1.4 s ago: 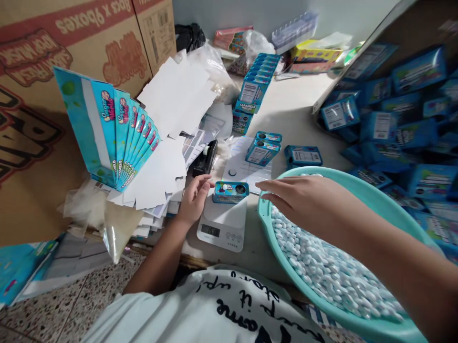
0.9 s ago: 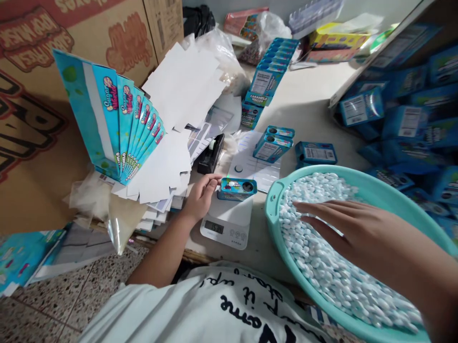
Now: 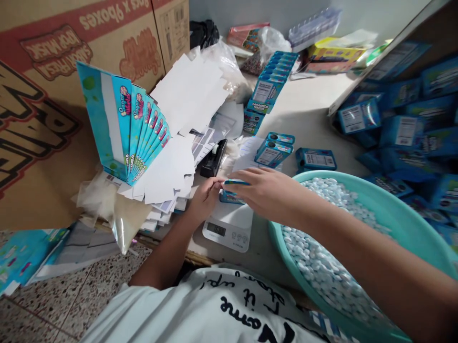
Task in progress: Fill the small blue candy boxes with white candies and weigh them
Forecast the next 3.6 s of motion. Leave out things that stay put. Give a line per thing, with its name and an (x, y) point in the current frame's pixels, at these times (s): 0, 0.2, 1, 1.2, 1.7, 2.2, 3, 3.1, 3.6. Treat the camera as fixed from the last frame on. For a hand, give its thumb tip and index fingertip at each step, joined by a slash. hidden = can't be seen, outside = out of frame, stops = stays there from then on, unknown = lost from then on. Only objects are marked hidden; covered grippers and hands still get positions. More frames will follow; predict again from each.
right hand: (246, 193)/(224, 188) (254, 190)/(241, 191) (268, 198)/(244, 189) (284, 197)/(256, 184) (303, 207)/(293, 205) (315, 197)/(305, 205) (306, 192)/(296, 199) (298, 189)/(285, 197) (256, 187)/(250, 193)

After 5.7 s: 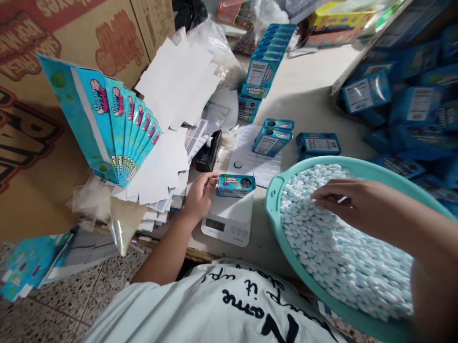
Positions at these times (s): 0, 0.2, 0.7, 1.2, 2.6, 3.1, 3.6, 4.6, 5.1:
right hand: (317, 195)/(313, 204) (319, 189)/(313, 197) (262, 169)/(258, 174) (256, 165)/(249, 178) (300, 201)/(296, 199) (300, 201)/(306, 202) (309, 202)/(310, 206) (298, 199)/(293, 198) (282, 200)/(278, 197)

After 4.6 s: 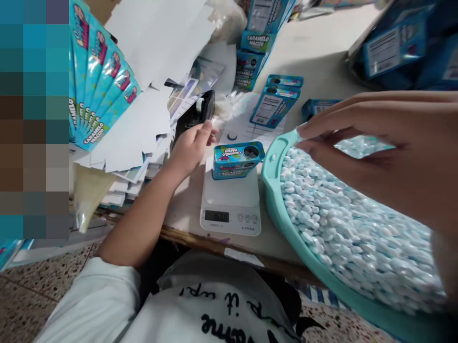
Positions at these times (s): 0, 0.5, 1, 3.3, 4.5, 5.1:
small blue candy box: (237, 160) (237, 160) (237, 160) (300, 160) (246, 157) (246, 155)
left hand: (213, 119)/(217, 136) (212, 124)/(214, 125) (210, 121)/(212, 124) (282, 156)/(318, 144) (250, 170)/(241, 136) (204, 97)/(211, 95)
right hand: (308, 143)/(300, 146) (284, 147)/(278, 148) (292, 137)/(288, 147) (388, 132)/(351, 122) (303, 171)/(296, 164) (303, 169)/(294, 170)

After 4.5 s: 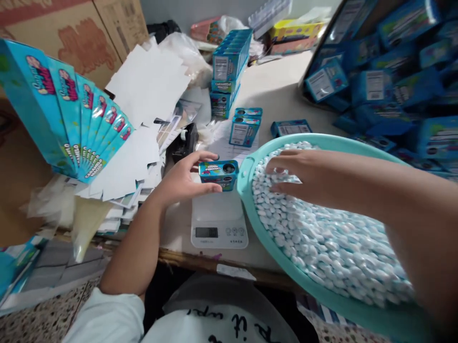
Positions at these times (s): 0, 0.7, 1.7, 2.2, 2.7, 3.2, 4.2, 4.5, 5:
small blue candy box: (219, 175) (216, 175) (209, 163) (237, 137) (239, 135) (246, 135) stops
small blue candy box: hidden hidden hidden hidden hidden hidden hidden (457, 179) (446, 162)
white digital scale: (218, 212) (218, 212) (218, 212) (218, 212) (218, 212) (218, 212) (218, 212) (216, 221) (194, 206)
left hand: (222, 186)/(215, 159) (175, 138)/(185, 133) (210, 165)/(212, 136) (248, 119)/(238, 118) (246, 118)/(238, 121) (243, 140)/(242, 127) (209, 165)/(207, 168) (220, 205)/(213, 165) (192, 198)/(197, 171)
right hand: (270, 182)/(265, 176) (269, 180)/(264, 182) (280, 179)/(276, 183) unknown

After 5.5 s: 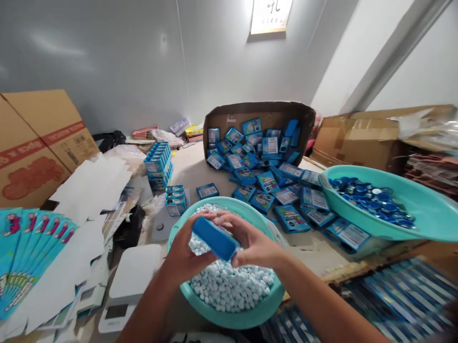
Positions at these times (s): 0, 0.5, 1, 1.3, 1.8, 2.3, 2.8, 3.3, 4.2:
small blue candy box: (215, 239) (210, 228) (202, 222) (197, 219) (194, 221) (191, 221) (190, 220) (192, 218) (205, 223)
left hand: (215, 249)/(202, 215) (206, 234)/(178, 210) (204, 227)/(195, 217) (201, 224)/(191, 213) (198, 226)/(188, 218) (196, 225)/(186, 218) (195, 224)/(186, 218) (197, 223)/(184, 214) (205, 233)/(204, 213)
right hand: (239, 263)/(218, 226) (211, 238)/(202, 216) (214, 210)/(210, 211) (211, 235)/(207, 225) (206, 232)/(205, 217) (208, 220)/(211, 214) (211, 229)/(215, 225) unknown

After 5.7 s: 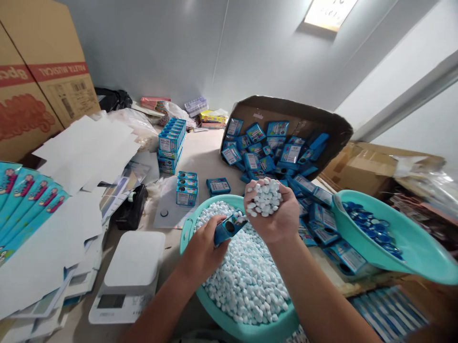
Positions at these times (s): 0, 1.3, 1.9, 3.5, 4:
small blue candy box: (230, 228) (228, 235) (230, 234) (221, 230) (220, 229)
handful of white candies: (265, 197) (251, 213) (239, 217) hidden hidden
left hand: (224, 239)/(227, 219) (222, 241)/(229, 221) (222, 242)/(228, 223) (204, 324)/(211, 319) (192, 300)/(202, 296)
right hand: (271, 183)/(269, 184) (259, 196)/(250, 202) (238, 207)/(231, 212) (227, 205)/(230, 217) (227, 205)/(224, 215)

